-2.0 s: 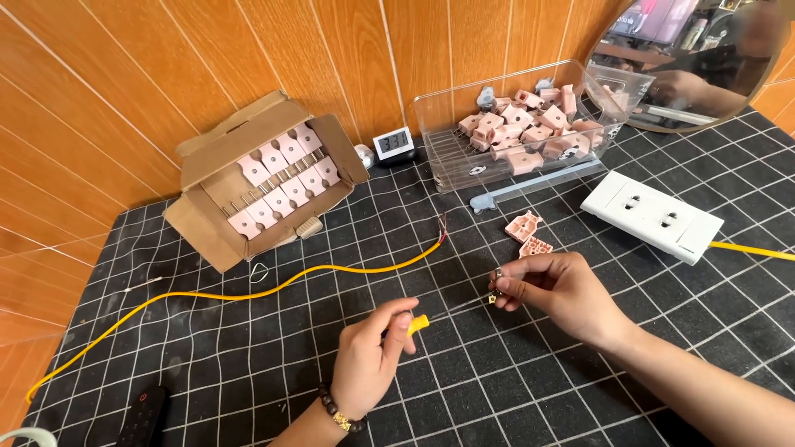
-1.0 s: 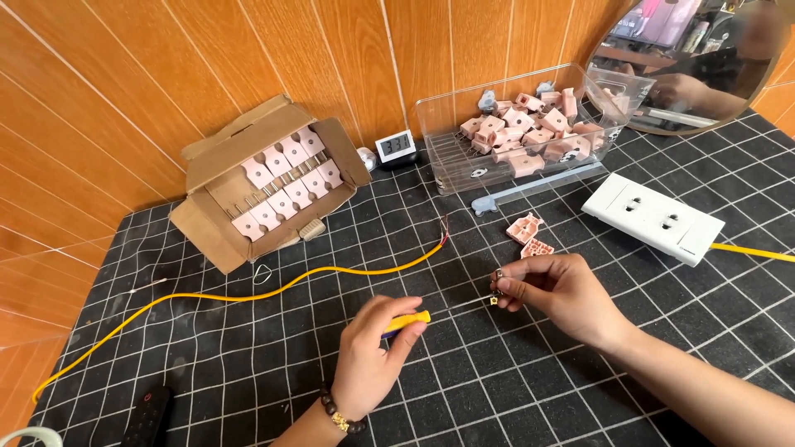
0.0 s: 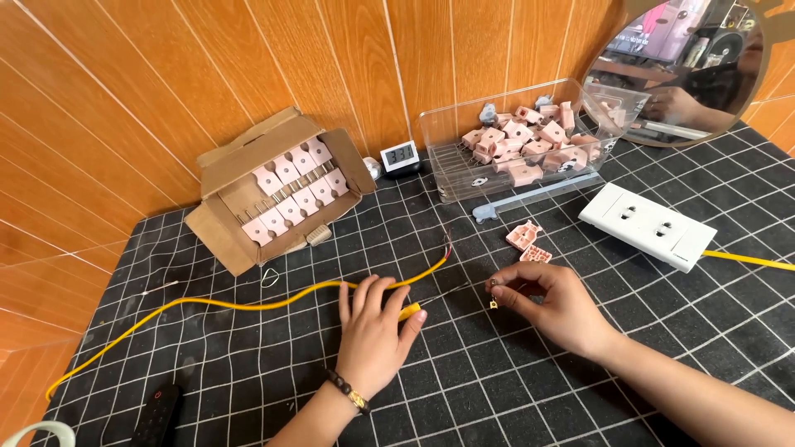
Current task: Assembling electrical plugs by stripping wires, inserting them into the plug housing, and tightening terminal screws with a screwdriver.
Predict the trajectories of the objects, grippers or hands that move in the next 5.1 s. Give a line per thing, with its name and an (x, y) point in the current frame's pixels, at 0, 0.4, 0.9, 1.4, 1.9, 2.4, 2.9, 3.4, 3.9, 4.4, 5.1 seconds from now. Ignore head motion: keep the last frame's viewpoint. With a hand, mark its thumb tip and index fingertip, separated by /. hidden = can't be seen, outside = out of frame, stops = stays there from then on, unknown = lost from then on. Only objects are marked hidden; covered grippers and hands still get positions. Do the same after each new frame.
yellow and blue screwdriver: (411, 309) (412, 307) (412, 307) (412, 307) (412, 307) (412, 307) (412, 307) (412, 307) (410, 305) (416, 318) (423, 324)
yellow cable: (252, 307) (263, 346) (272, 347) (273, 340) (273, 341) (273, 344) (272, 345) (280, 351) (278, 345) stops
left hand: (421, 311)/(408, 290) (407, 313)/(417, 281) (440, 340)/(448, 325) (442, 339)/(454, 322) (439, 338)/(450, 323) (435, 339)/(446, 324) (433, 338)/(445, 324) (447, 356)/(456, 341) (395, 320)/(412, 296) (411, 326)/(417, 307) (420, 337)/(437, 325)
right hand: (493, 292)/(488, 289) (501, 282)/(493, 278) (507, 277)/(493, 276) (504, 283)/(492, 281) (502, 288)/(489, 285) (499, 297)/(486, 288) (498, 300)/(488, 294) (503, 294)/(488, 290) (499, 292)/(486, 291) stops

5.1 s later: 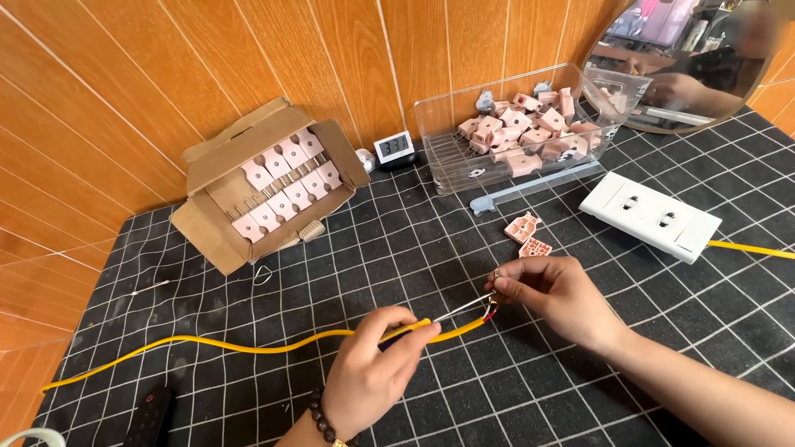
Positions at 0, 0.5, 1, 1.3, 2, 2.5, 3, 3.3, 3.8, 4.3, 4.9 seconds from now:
yellow and blue screwdriver: (420, 324) (425, 329) (428, 331) (400, 327) (428, 355) (429, 355) (420, 347) (415, 344) (416, 346) (422, 356) (423, 357)
yellow cable: (267, 350) (267, 350) (267, 350) (267, 350) (258, 341) (257, 342) (255, 333) (252, 336) (254, 337) (256, 342) (256, 345)
metal plug prong: (493, 289) (491, 293) (493, 292) (491, 293) (479, 283) (482, 287) (479, 293) (465, 268) (466, 269) (475, 278) (474, 276)
left hand: (417, 337)/(434, 325) (425, 336)/(424, 320) (426, 343)/(437, 329) (422, 323)/(428, 294) (433, 335)/(433, 329) (431, 335)/(433, 329) (419, 331)/(426, 327) (420, 330)/(423, 323) (424, 332)/(424, 326) (431, 339)/(431, 333) (427, 341)/(431, 333)
right hand: (498, 285)/(487, 283) (494, 290)/(486, 290) (497, 286)/(490, 289) (494, 286)/(485, 288) (492, 301)/(486, 288) (488, 300)/(486, 302) (492, 303)/(493, 315) (489, 301)/(482, 279) (502, 303)/(489, 290) (497, 287)/(494, 279) (498, 283)/(497, 280)

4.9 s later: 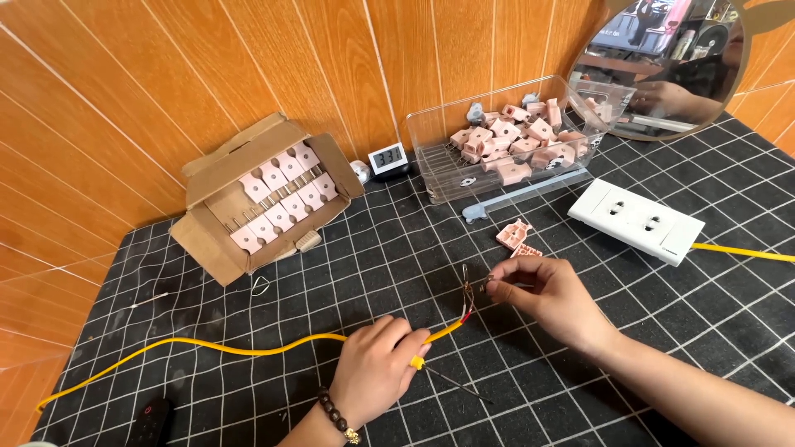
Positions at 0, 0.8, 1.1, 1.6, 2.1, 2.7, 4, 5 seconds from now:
yellow and blue screwdriver: (417, 363) (420, 366) (415, 342) (417, 330) (407, 334) (403, 336) (391, 326) (397, 338)
metal plug prong: (486, 284) (478, 300) (476, 303) (475, 303) (473, 306) (475, 304) (481, 291) (479, 300)
left hand: (422, 346)/(426, 339) (431, 351)/(430, 342) (415, 346)/(420, 304) (424, 339)/(415, 324) (408, 328)/(403, 333) (403, 329)/(398, 335) (390, 325)/(391, 323) (394, 330)/(393, 340)
right hand: (489, 288)/(488, 286) (482, 301)/(480, 298) (481, 303)/(478, 302) (478, 308)/(477, 307) (476, 312)/(476, 311) (480, 304)/(480, 303) (486, 294)/(484, 296) (483, 303)/(480, 302)

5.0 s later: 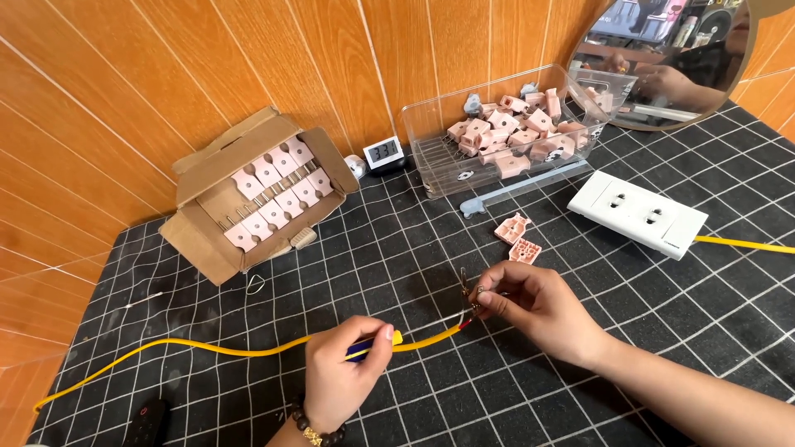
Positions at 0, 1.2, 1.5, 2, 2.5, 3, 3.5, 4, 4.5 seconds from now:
yellow and blue screwdriver: (393, 338) (403, 331) (403, 329) (404, 334) (386, 309) (379, 316) stops
yellow cable: (248, 353) (248, 353) (248, 353) (248, 353) (248, 353) (246, 369) (234, 365) stops
metal plug prong: (466, 287) (466, 287) (466, 287) (466, 287) (466, 287) (458, 297) (418, 270) stops
metal plug prong: (477, 297) (476, 297) (478, 299) (481, 299) (477, 299) (477, 301) (434, 275) stops
pink ribbed plug housing half: (524, 252) (524, 252) (524, 252) (524, 252) (524, 252) (524, 252) (509, 272) (495, 290) (495, 300)
pink plug housing cover half: (512, 228) (512, 228) (512, 228) (512, 228) (512, 228) (512, 228) (501, 232) (491, 249) (496, 255)
left hand: (390, 329)/(389, 340) (399, 337)/(402, 322) (400, 341)/(411, 335) (415, 349)/(415, 330) (388, 312)/(389, 307) (435, 362)/(439, 347) (417, 339)/(425, 330) stops
right hand: (481, 301)/(478, 299) (482, 295)/(481, 295) (482, 294)/(482, 297) (483, 297)/(484, 300) (481, 301)/(479, 299) (480, 304)/(478, 300) (482, 307)/(472, 265) (489, 302)/(476, 276) (496, 306)/(483, 293)

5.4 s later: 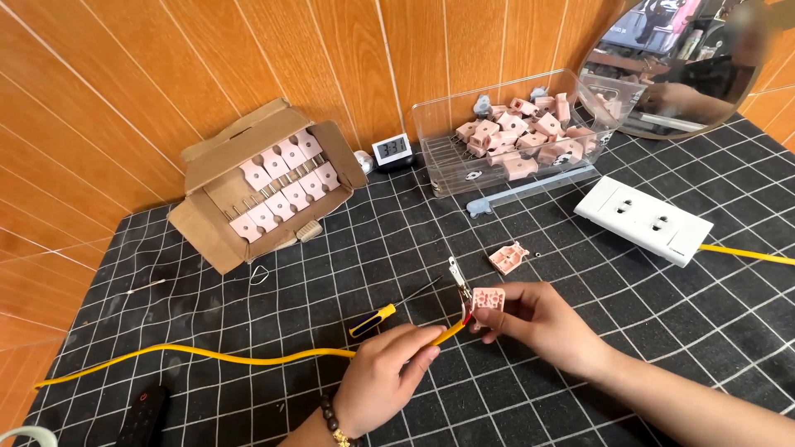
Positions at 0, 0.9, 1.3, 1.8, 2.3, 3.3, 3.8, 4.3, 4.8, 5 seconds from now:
yellow cable: (256, 361) (261, 371) (264, 379) (264, 383) (263, 398) (266, 400) stops
metal plug prong: (457, 277) (478, 295) (480, 292) (468, 301) (450, 352) stops
metal plug prong: (462, 281) (486, 297) (490, 295) (485, 301) (463, 345) stops
pink ribbed plug housing half: (488, 300) (485, 306) (485, 303) (481, 311) (465, 363) (467, 363) stops
left hand: (435, 350)/(444, 328) (438, 352)/(451, 331) (442, 358)/(452, 334) (450, 368)/(461, 344) (449, 345)/(458, 341) (449, 348)/(450, 349) (443, 337)/(446, 345) stops
right hand: (477, 315)/(466, 317) (472, 323)/(467, 320) (478, 308)/(464, 325) (477, 313)/(453, 321) (458, 367)/(446, 385) (459, 363)/(449, 381) (455, 368)/(455, 390) (458, 359)/(456, 384) stops

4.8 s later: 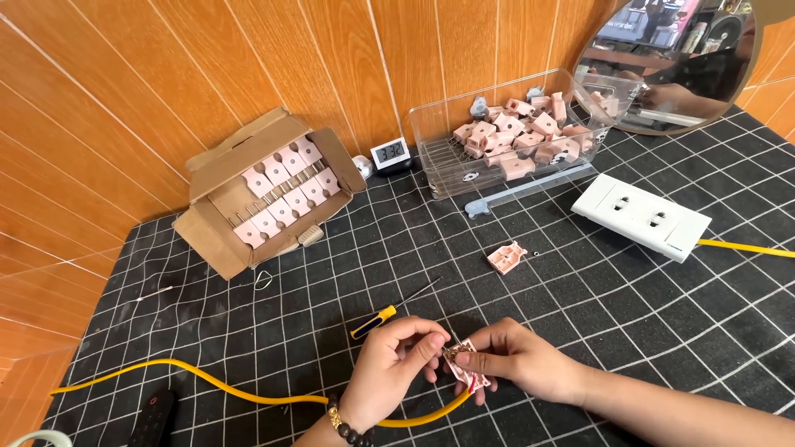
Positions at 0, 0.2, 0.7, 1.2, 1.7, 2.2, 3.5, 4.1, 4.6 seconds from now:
left hand: (443, 338)/(450, 341) (440, 336)/(448, 340) (447, 342)/(454, 349) stops
right hand: (454, 361)/(449, 385) (453, 359)/(450, 386) (454, 354)/(453, 383) (457, 346)/(456, 376) (455, 352)/(455, 382) (455, 362)/(456, 391) (454, 357)/(456, 386) (458, 352)/(459, 382) (454, 358)/(466, 386)

